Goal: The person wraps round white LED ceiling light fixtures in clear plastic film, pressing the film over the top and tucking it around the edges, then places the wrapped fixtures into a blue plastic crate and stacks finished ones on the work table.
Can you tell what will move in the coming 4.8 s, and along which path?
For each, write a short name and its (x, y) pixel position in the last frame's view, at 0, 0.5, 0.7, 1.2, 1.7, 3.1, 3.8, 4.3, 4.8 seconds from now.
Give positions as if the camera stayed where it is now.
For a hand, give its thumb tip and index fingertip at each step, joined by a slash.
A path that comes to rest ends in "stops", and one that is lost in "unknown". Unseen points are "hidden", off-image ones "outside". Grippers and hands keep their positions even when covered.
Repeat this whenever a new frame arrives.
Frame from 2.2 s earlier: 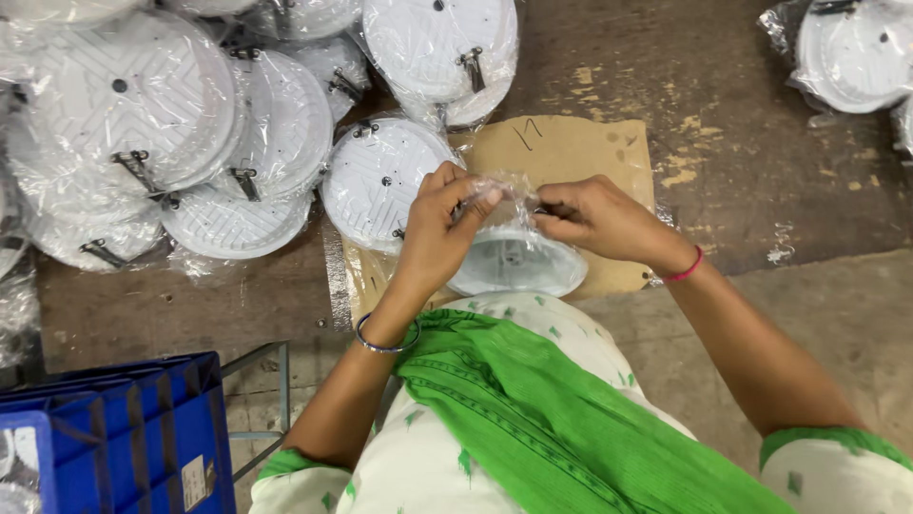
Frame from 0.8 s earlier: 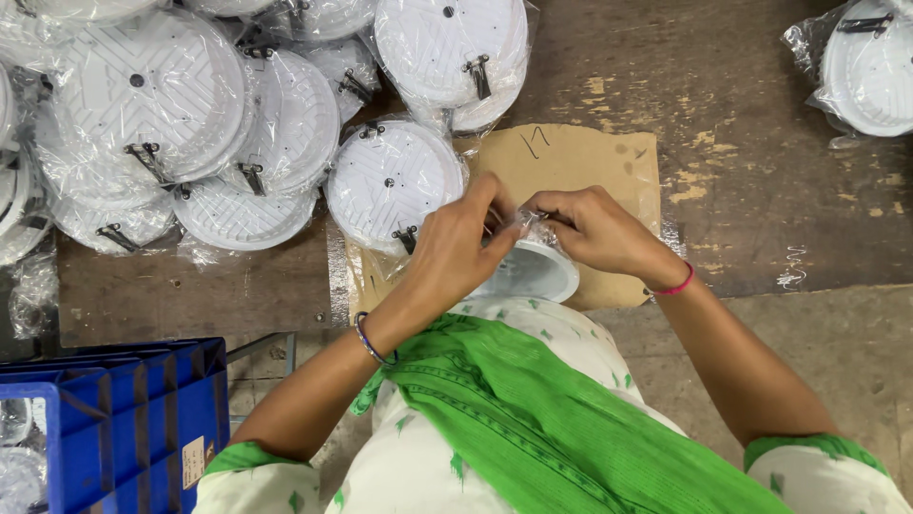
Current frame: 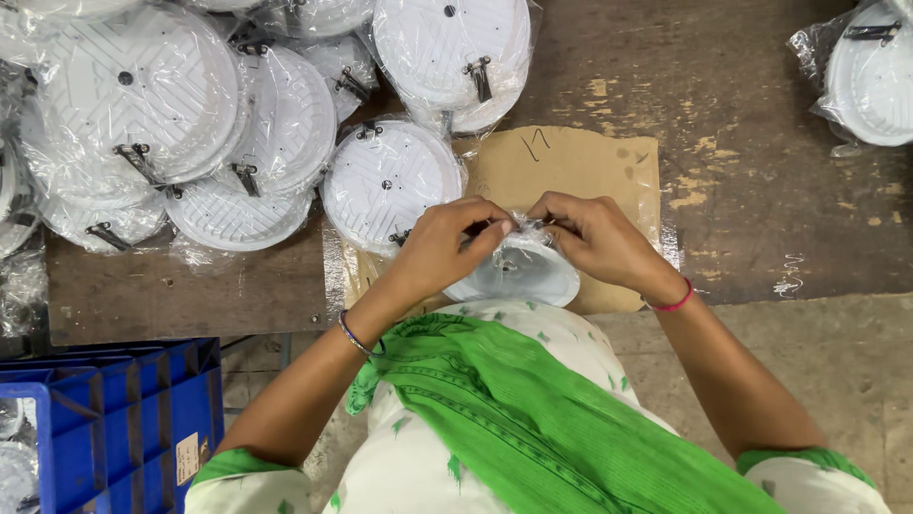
round white light fixture in clear plastic: (515, 271) (513, 275) (531, 271) (892, 180) outside outside stops
round white light fixture: hidden outside outside outside outside (710, 63) (673, 143) (630, 156) hidden
left hand: (505, 230)/(505, 226) (484, 238)/(481, 237) (504, 212)/(506, 209) (527, 210)/(515, 172) (534, 227)/(520, 185) (532, 219)/(523, 186) (534, 222)/(523, 184) (521, 285)/(520, 259) (142, 384)/(133, 372)
right hand: (547, 232)/(533, 222) (533, 270)/(519, 229) (544, 256)/(536, 218) outside outside (779, 83)/(755, 75) (738, 162)/(719, 153) (599, 189)/(605, 161) unknown

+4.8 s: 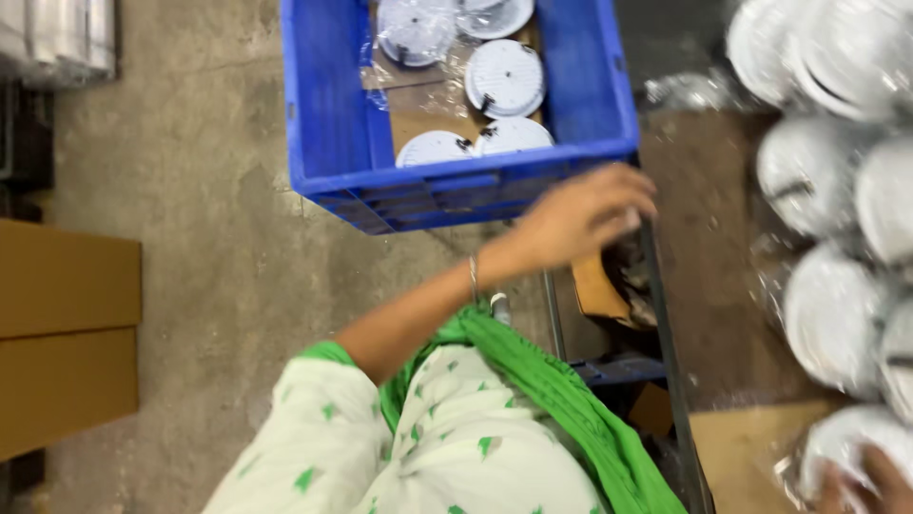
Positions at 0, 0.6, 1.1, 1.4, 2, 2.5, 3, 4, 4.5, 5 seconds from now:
clear plastic bag: hidden (435, 19) (618, 50) (659, 230) (697, 441) outside outside outside outside outside
left hand: (629, 224)/(640, 214) (431, 21)/(451, 11) (595, 154)/(682, 117) (581, 358)/(669, 379) (661, 359)/(663, 342) (677, 459)/(673, 446) (698, 467)/(693, 449) (755, 504)/(746, 488) outside outside

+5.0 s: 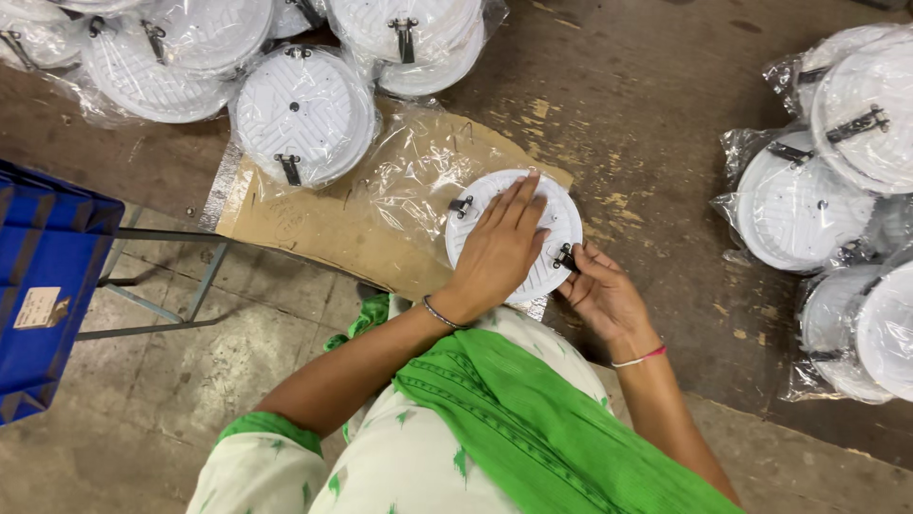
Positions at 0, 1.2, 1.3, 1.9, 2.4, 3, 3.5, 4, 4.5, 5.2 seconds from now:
round white light fixture: (514, 234) (513, 192) (515, 190) (526, 227) (508, 270) (503, 275) (510, 279) (529, 284) (526, 279) (530, 294)
clear plastic bag: (456, 188) (539, 194) (541, 196) (556, 211) (529, 238) (513, 252) (511, 257) (534, 272) (533, 267) (534, 283)
left hand: (544, 234)/(540, 199) (517, 240)/(529, 192) (492, 262)/(515, 193) (502, 188)/(508, 199) (457, 175)/(515, 182) (468, 185)/(513, 198) (494, 224)/(503, 208) (515, 254)/(532, 236) (506, 276)/(519, 238) (527, 271)/(521, 262)
right hand: (579, 250)/(571, 241) (602, 272)/(650, 239) (625, 271)/(686, 245) (637, 230)/(643, 206) (555, 231)/(540, 210) (536, 256)/(530, 229) (531, 250)/(534, 234) (542, 250)/(531, 233) (573, 251)/(541, 219) (549, 260)/(535, 236)

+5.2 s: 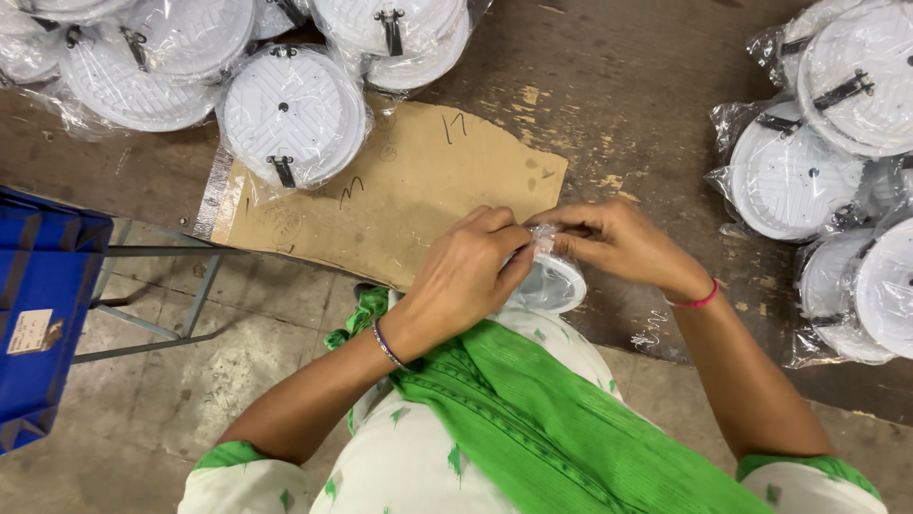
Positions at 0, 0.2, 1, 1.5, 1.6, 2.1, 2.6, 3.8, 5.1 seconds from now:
round white light fixture: (534, 280) (530, 282) (513, 277) (524, 264) (526, 263) (612, 164) (561, 171) (375, 76) hidden
clear plastic bag: (536, 268) (532, 270) (515, 270) (524, 260) (526, 259) (609, 166) (573, 172) (375, 76) hidden
left hand: (530, 256)/(523, 248) (526, 254)/(508, 243) (515, 235)/(512, 222) (488, 224)/(525, 217) (485, 227)/(533, 216) (405, 195)/(397, 170) (330, 272)/(326, 253) (116, 354)/(112, 336) outside
right hand: (550, 245)/(534, 222) (545, 252)/(531, 226) (551, 237)/(538, 227) (558, 231)/(549, 213) (559, 239)/(555, 206) (631, 155)/(612, 147) (516, 169)/(471, 184) (410, 115)/(428, 115) (60, 168)/(64, 159)

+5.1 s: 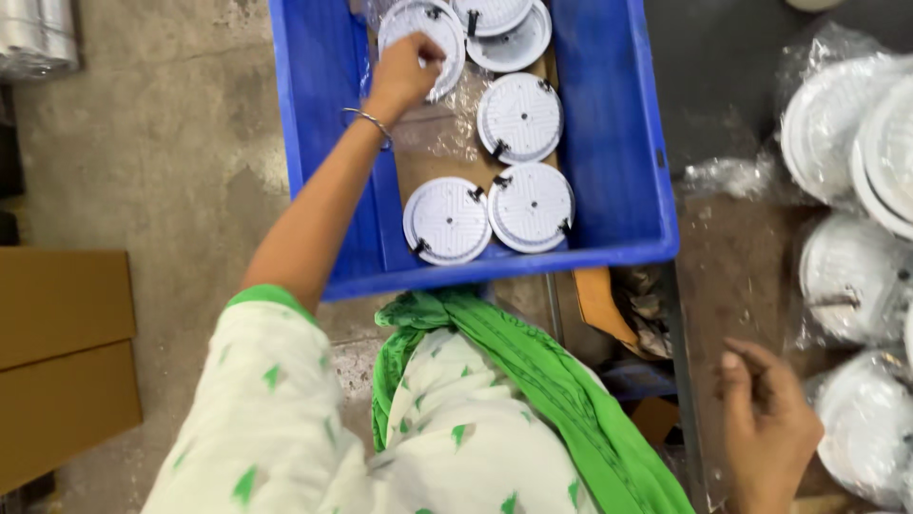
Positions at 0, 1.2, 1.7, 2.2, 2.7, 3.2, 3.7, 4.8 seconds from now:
round white light fixture: (521, 117) (521, 117) (521, 117) (521, 117) (521, 117) (509, 100) (510, 55) outside
clear plastic bag: (442, 131) (495, 162) (483, 142) (413, 136) (433, 176) (430, 165) (445, 156) (733, 421)
left hand: (443, 59)/(440, 46) (497, 118)/(504, 112) (473, 187)/(463, 144) (387, 130)/(379, 113) (393, 130)/(393, 124) (378, 132)/(381, 125) (400, 144)/(420, 105) outside
right hand: (735, 364)/(737, 353) (530, 184)/(553, 146) (460, 166)/(468, 162) (527, 146)/(536, 138) (549, 99)/(534, 84) (541, 102)/(534, 80) (588, 72)/(602, 50) outside

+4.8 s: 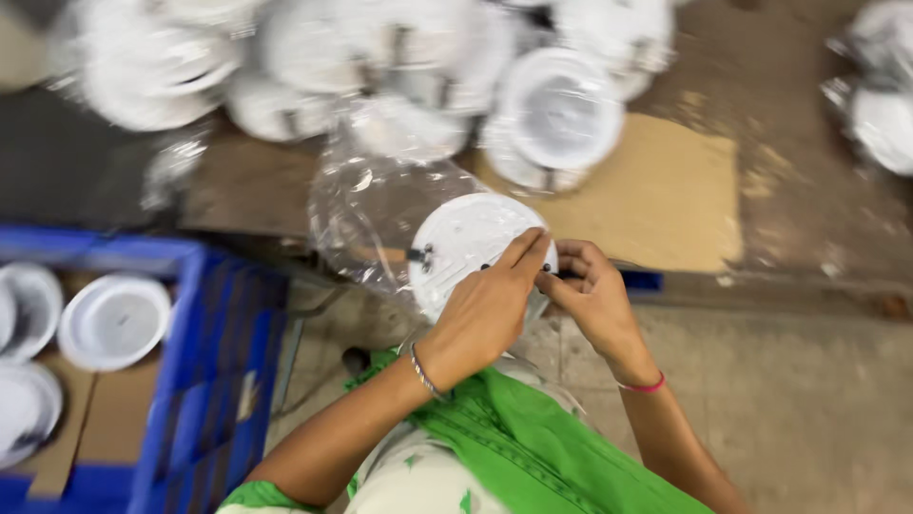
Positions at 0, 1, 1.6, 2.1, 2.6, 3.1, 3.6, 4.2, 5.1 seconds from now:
round white light fixture: (482, 260) (659, 223) (684, 196) (682, 185) (725, 200) (745, 201) (785, 183) (782, 188) (743, 200)
clear plastic bag: (407, 214) (674, 222) (691, 210) (677, 199) (715, 174) (725, 184) (772, 165) (747, 180) (724, 178)
left hand: (509, 300)/(536, 239) (723, 328)/(783, 296) (653, 285)/(697, 231) (694, 245)/(717, 218) (675, 156)/(679, 159) (710, 119)/(722, 126) (715, 119)/(718, 126) (740, 114)/(740, 119) (691, 115)/(700, 117)
right hand: (544, 279)/(551, 253) (724, 282)/(701, 260) (705, 239)/(700, 228) (718, 245)/(710, 229) (809, 163)/(789, 157) (724, 177)/(699, 169) (858, 96)/(842, 89) (767, 175)/(732, 156) (751, 151)/(730, 148)

